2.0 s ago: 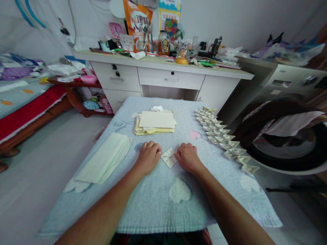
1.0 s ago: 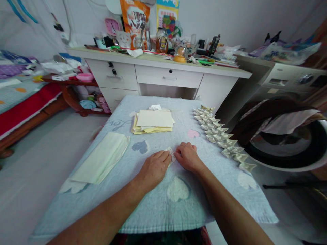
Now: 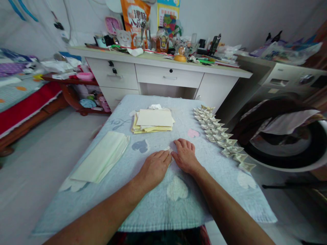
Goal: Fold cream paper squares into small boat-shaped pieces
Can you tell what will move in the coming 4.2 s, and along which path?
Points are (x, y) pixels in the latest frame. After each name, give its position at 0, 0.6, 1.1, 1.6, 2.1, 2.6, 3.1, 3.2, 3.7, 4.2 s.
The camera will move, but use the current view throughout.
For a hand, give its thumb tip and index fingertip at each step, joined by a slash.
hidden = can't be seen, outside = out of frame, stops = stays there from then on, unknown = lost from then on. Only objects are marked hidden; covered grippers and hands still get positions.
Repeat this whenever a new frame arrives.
left hand: (169, 161)/(172, 156) (167, 161)/(171, 157) (169, 161)/(170, 158) (160, 163)/(164, 160) (156, 166)/(158, 156) (160, 156)/(160, 154) (160, 155)/(160, 154) (160, 154)/(160, 154) (159, 152)/(160, 155) (157, 152)/(157, 153)
right hand: (172, 152)/(174, 142) (177, 153)/(177, 139) (172, 152)/(173, 137) (173, 152)/(172, 137) (172, 152)/(171, 137) (173, 153)/(170, 141) (170, 151)/(170, 151) (170, 150)/(170, 151) (170, 150)/(171, 150) (171, 150)/(171, 145)

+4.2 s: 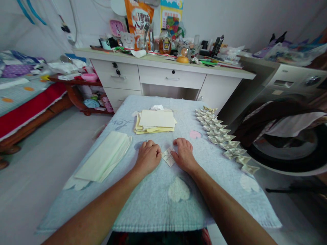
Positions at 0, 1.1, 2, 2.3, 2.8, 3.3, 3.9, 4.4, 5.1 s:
small folded cream paper: (169, 157) (168, 158) (170, 157) (171, 156) (170, 153) (169, 150) (171, 153) stops
left hand: (159, 153)/(159, 154) (161, 153)/(160, 152) (164, 154)/(162, 151) (164, 154)/(164, 151) (170, 153)/(171, 151) (166, 146)/(162, 146) (168, 153)/(167, 151) (162, 155)/(166, 155) (168, 159)/(169, 161)
right hand: (173, 151)/(173, 146) (171, 151)/(171, 150) (178, 154)/(178, 145) (178, 154)/(178, 148) (172, 155)/(173, 153) (172, 151)/(172, 149) (173, 154)/(171, 154) (179, 157)/(174, 156) (179, 159)/(176, 159)

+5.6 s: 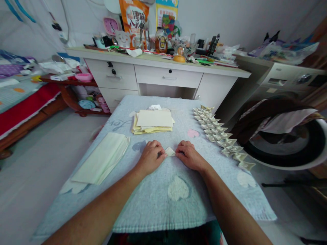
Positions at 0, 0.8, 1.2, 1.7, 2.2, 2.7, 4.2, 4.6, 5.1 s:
small folded cream paper: (170, 152) (169, 152) (170, 152) (170, 153) (171, 153) (169, 153) (163, 154) (165, 154) (167, 152)
left hand: (166, 155)/(164, 156) (164, 153)/(161, 156) (164, 153)/(161, 155) (165, 153)/(169, 150) (166, 154)/(170, 152) (166, 154)/(170, 151) (157, 153)/(157, 153) (163, 154)/(159, 154) (163, 155)/(160, 154)
right hand: (176, 154)/(176, 156) (174, 153)/(177, 155) (175, 153)/(177, 155) (174, 153)/(177, 155) (179, 149)/(181, 152) (173, 154)/(176, 141) (168, 154)/(169, 154) (167, 153)/(169, 153) (171, 154)/(173, 146)

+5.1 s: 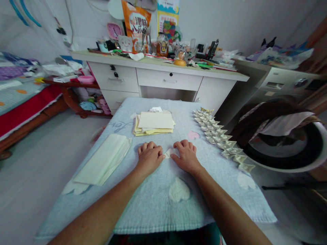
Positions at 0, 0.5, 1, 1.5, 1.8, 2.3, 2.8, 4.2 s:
small folded cream paper: (168, 154) (171, 154) (172, 155) (171, 155) (170, 155) (166, 153) (164, 147) (167, 153)
left hand: (164, 156)/(161, 156) (165, 156)/(171, 152) (169, 160)/(172, 154) (170, 159)/(173, 152) (170, 158)/(172, 151) (168, 155)/(172, 151) (160, 148)/(164, 140) (167, 150)/(167, 150)
right hand: (172, 155)/(174, 147) (180, 155)/(179, 148) (172, 159)/(171, 152) (172, 157)/(171, 150) (171, 155)/(172, 150) (170, 154)/(171, 152) (166, 154)/(173, 156) (173, 155)/(170, 147)

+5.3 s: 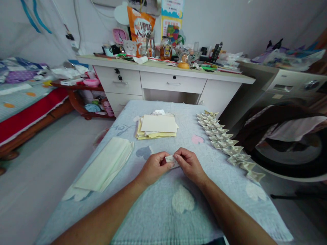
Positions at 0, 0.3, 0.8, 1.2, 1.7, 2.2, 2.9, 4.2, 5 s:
left hand: (174, 164)/(172, 163) (173, 162)/(170, 164) (172, 159)/(171, 161) (171, 156)/(169, 155) (171, 163)/(174, 158) (174, 166)/(177, 165) (172, 169)/(176, 166) (171, 171)/(175, 169) (170, 164)/(174, 162)
right hand: (175, 156)/(175, 161) (176, 155)/(176, 160) (174, 156)/(175, 159) (177, 157)/(178, 153) (178, 158)/(178, 155) (177, 159)/(177, 156) (180, 163)/(175, 160) (178, 159)/(173, 152) (179, 165)/(176, 160)

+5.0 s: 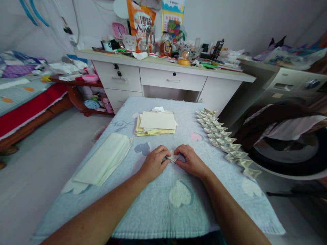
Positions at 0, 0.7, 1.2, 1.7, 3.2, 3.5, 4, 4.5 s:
left hand: (168, 160)/(172, 158) (171, 157)/(172, 159) (168, 156)/(169, 158) (168, 155)/(167, 157) (168, 154)/(165, 157) (168, 154)/(166, 156) (164, 152)/(167, 151) (170, 155)/(174, 154)
right hand: (176, 161)/(174, 156) (179, 159)/(175, 158) (177, 156)/(176, 157) (177, 154)/(177, 156) (176, 153)/(178, 155) stops

